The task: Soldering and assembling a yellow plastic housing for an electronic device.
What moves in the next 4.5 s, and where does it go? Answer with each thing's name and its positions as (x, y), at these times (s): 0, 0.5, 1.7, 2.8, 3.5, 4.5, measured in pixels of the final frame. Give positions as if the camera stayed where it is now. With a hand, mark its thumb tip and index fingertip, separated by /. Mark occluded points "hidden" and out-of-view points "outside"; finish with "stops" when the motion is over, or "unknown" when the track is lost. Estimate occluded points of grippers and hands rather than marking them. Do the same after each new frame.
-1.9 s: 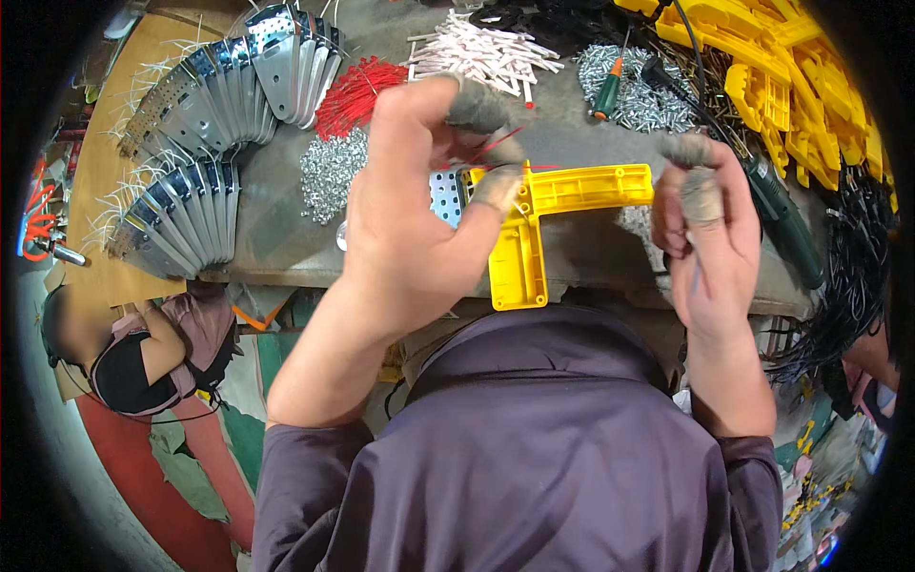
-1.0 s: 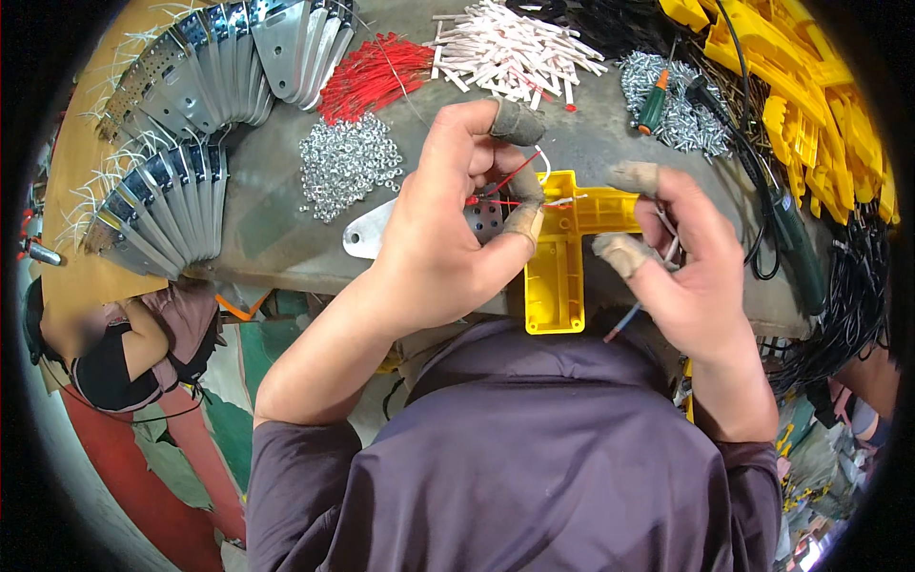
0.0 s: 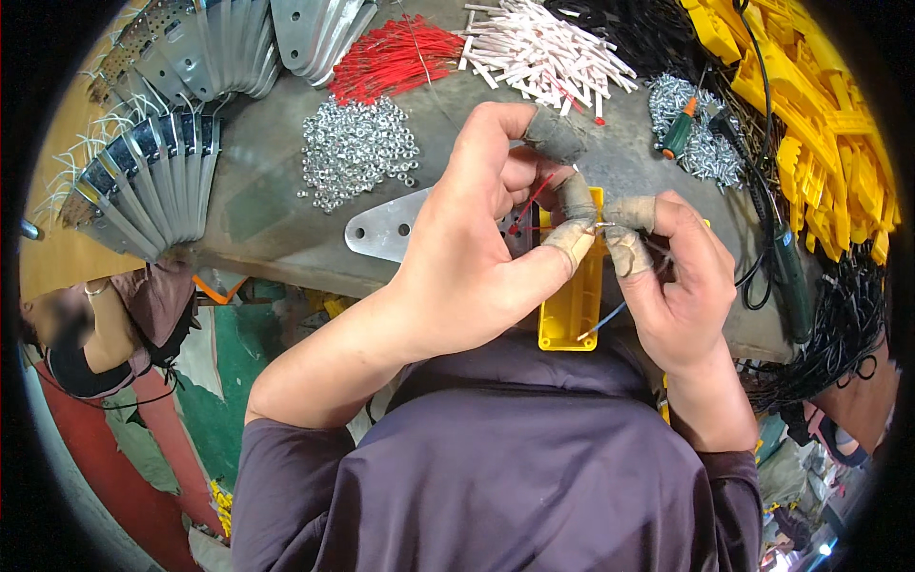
black power cord: (662, 263) (664, 264) (626, 295) (649, 287) (664, 320) (657, 324)
left hand: (579, 241)/(556, 125) (578, 244)/(559, 133) (576, 257)/(608, 178) (561, 207)/(580, 113) (585, 235)/(604, 133) (590, 221)/(585, 140)
right hand: (617, 241)/(624, 216) (614, 250)/(626, 212) (615, 275)/(626, 242) (625, 290)/(638, 246) (643, 226)/(634, 202) (644, 242)/(634, 206)

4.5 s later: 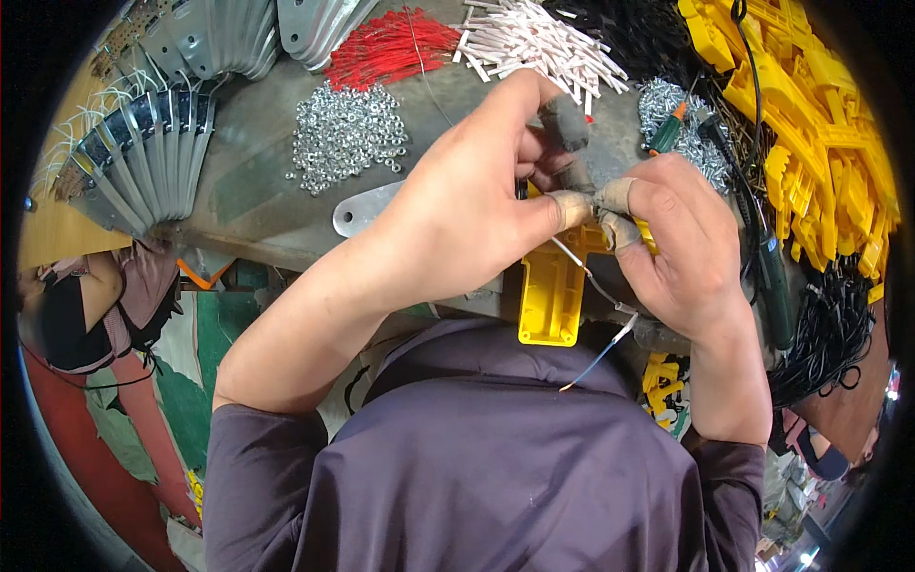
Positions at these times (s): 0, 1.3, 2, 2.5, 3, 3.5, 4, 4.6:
black power cord: (636, 315) (654, 236) (656, 250) (613, 254) (637, 235) (694, 264) (702, 280) (702, 280)
thin solder wire: (427, 86) (427, 86) (427, 86) (427, 86) (427, 86) (429, 98) (430, 107) (407, 97)
left hand: (571, 209)/(570, 130) (573, 218)/(562, 132) (550, 235)/(567, 142) (555, 200)/(584, 159) (552, 222)/(562, 155) (519, 162)/(521, 86) (424, 79)/(461, 68) (470, 55)/(518, 11)
right hand: (625, 233)/(616, 195) (604, 225)/(614, 195) (602, 246)/(606, 225) (615, 231)/(611, 210) (625, 249)/(649, 197) (682, 273)/(692, 216) (676, 201)/(670, 135) (588, 78)/(570, 100)

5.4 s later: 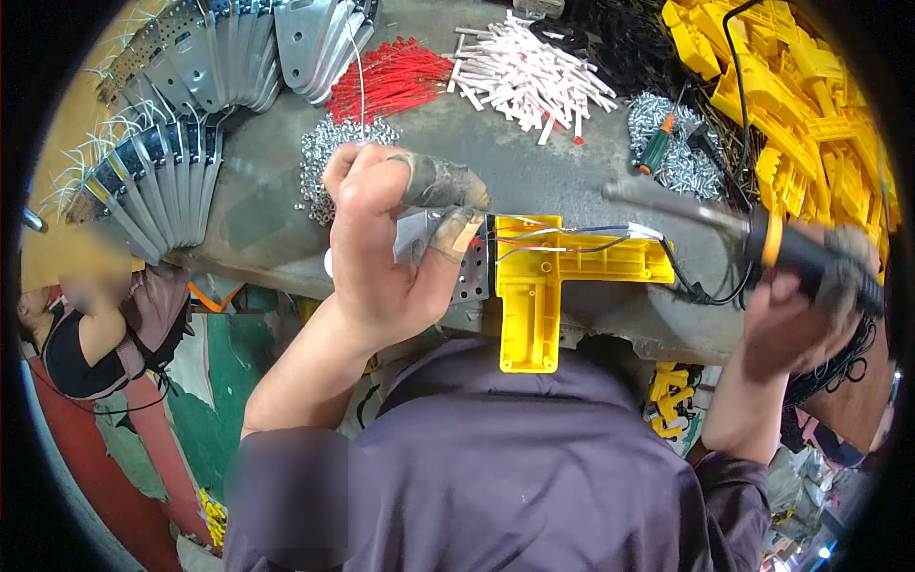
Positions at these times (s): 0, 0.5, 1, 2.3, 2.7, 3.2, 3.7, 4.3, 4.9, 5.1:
black power cord: (692, 292) (692, 292) (692, 292) (692, 292) (692, 292) (692, 292) (692, 292) (692, 292) (692, 292) (642, 220)
black and orange soldering iron: (765, 237) (751, 273) (747, 277) (754, 283) (746, 297) (745, 296) (743, 295) outside outside hidden
thin solder wire: (362, 122) (360, 114) (357, 114) (365, 117) (372, 122) (374, 122) (378, 121) (386, 117) (394, 112) (394, 112)
left hand: (462, 215)/(438, 178) (451, 212)/(430, 172) (446, 215)/(429, 174) (448, 217)/(443, 179) (457, 226)/(448, 182) (463, 226)/(452, 190) (464, 225)/(457, 190) (519, 77)/(531, 33) (628, 215)/(646, 174) (607, 233)/(635, 181)
right hand: (845, 258)/(827, 223) (837, 313)/(822, 258) (828, 320)/(817, 260) (836, 321)/(828, 262) (821, 349)/(818, 285) (821, 343)/(817, 281) (821, 338)/(816, 280) outside (672, 142)/(654, 124) (647, 227)/(648, 198)

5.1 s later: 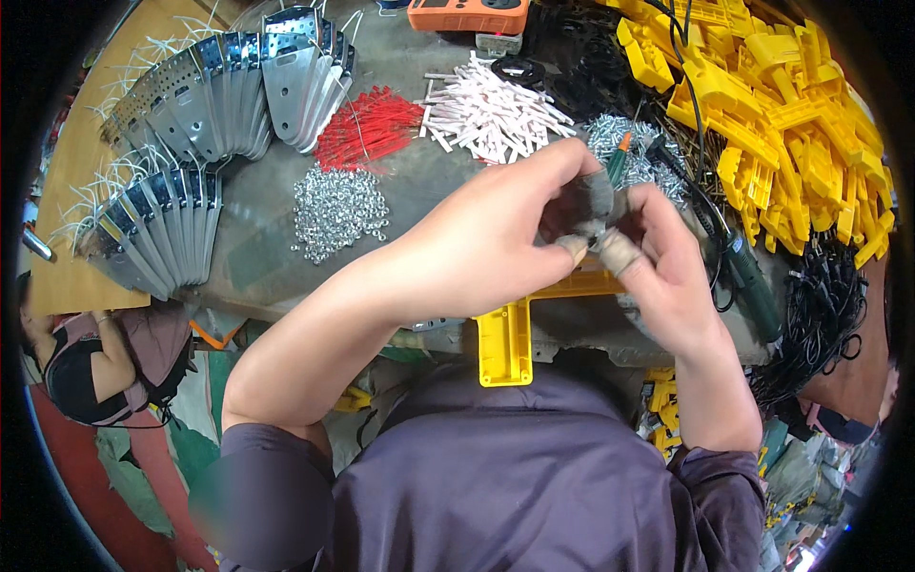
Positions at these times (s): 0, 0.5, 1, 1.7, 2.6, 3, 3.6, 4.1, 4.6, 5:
yellow housing half with metal heating plate: (503, 315) (503, 315) (503, 315) (503, 315) (521, 304) (509, 304) (430, 261) (430, 261) (512, 296) (503, 293)
black power cord: (608, 236) (597, 266) (591, 264) (589, 258) (665, 310) stops
green and orange screwdriver: (618, 160) (618, 160) (618, 160) (618, 160) (613, 173) (719, 217) (693, 225) (674, 230) (618, 149) (618, 149)
left hand: (566, 252)/(588, 201) (502, 279)/(508, 210) (543, 309)/(548, 289) (504, 293)/(528, 236) (500, 279)/(534, 232) (497, 272)/(526, 228) (674, 313)/(658, 255) (570, 292)/(514, 119) (498, 304)/(516, 224) (489, 309)/(500, 233)
right hand: (603, 242)/(603, 215) (582, 273)/(566, 252) (600, 270)/(588, 251) (596, 298)/(574, 278) (643, 170)/(616, 149) (778, 178)/(702, 259) (542, 359)/(520, 307) (575, 256)/(527, 214) (558, 307)/(555, 278) (627, 328)/(654, 243)

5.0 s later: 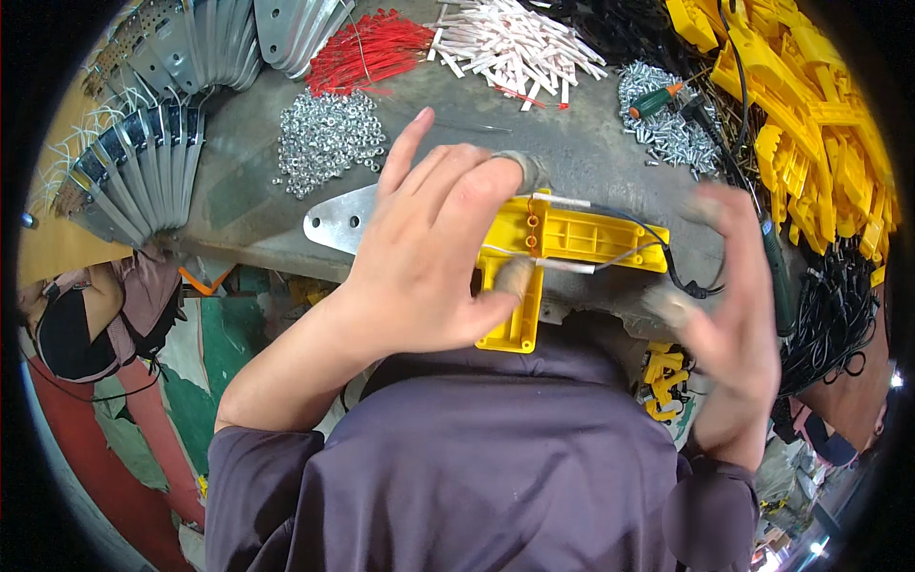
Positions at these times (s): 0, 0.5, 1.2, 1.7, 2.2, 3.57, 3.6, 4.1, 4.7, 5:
yellow housing half with metal heating plate: (515, 240) (554, 242) (508, 226) (484, 216) (485, 223) (515, 228) (514, 228) (486, 228) (404, 188) (390, 203)
black power cord: (689, 287) (677, 255) (698, 260) (721, 261) stops
yellow housing cover: hidden hidden hidden hidden (778, 104) (721, 333) (692, 330) (534, 253) (542, 243) (530, 248)
left hand: (495, 258)/(518, 168) (528, 274)/(567, 220) (524, 345)/(548, 297) (494, 351)/(516, 301) (489, 343)/(536, 312) (507, 354)/(548, 322) (507, 355)/(549, 323) (453, 416)/(468, 408) (507, 278)/(572, 274) (476, 311)/(556, 282)
right hand: (649, 298)/(689, 207) (682, 274)/(688, 246) (614, 305)/(615, 278) (528, 292)/(513, 264) (771, 136)/(773, 108) (644, 316)/(675, 237) (615, 322)/(654, 240) (580, 257)/(579, 215) (597, 242)/(588, 200) (586, 253)/(579, 203)

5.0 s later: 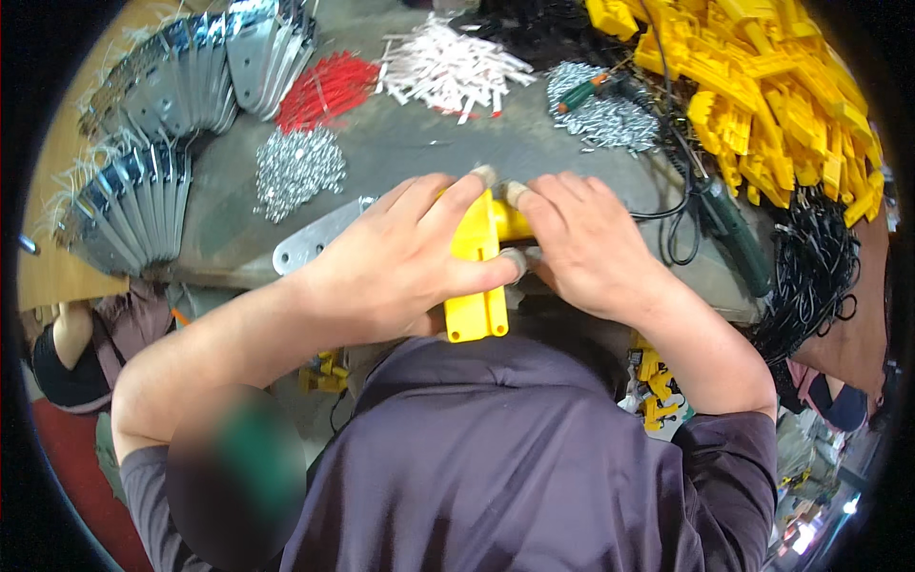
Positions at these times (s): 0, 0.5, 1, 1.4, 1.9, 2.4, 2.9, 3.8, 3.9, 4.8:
yellow housing half with metal heating plate: (350, 217) (350, 220) (426, 198) (432, 201) (417, 193) (416, 200) (422, 201) (431, 203) (427, 206) (420, 204)
yellow housing cover: (479, 243) (473, 240) (538, 237) (542, 247) (531, 235) (520, 249) (526, 245) (535, 249) (532, 250) (526, 249)
left hand: (440, 310)/(505, 268) (460, 317)/(510, 278) (502, 322)/(559, 281) (506, 321)/(568, 281) (490, 315)/(562, 277) (502, 325)/(554, 292) (508, 321)/(555, 292) (511, 326)/(565, 290) (510, 325)/(564, 286) (502, 332)/(556, 284)
right hand: (535, 241)/(518, 195) (522, 232)/(514, 205) (672, 99)/(652, 82) (661, 89)/(643, 63) (652, 198)/(650, 180) (630, 244)/(630, 209) (634, 242)/(623, 191) (665, 94)/(667, 78) (671, 73)/(676, 64) (578, 284)/(567, 251)

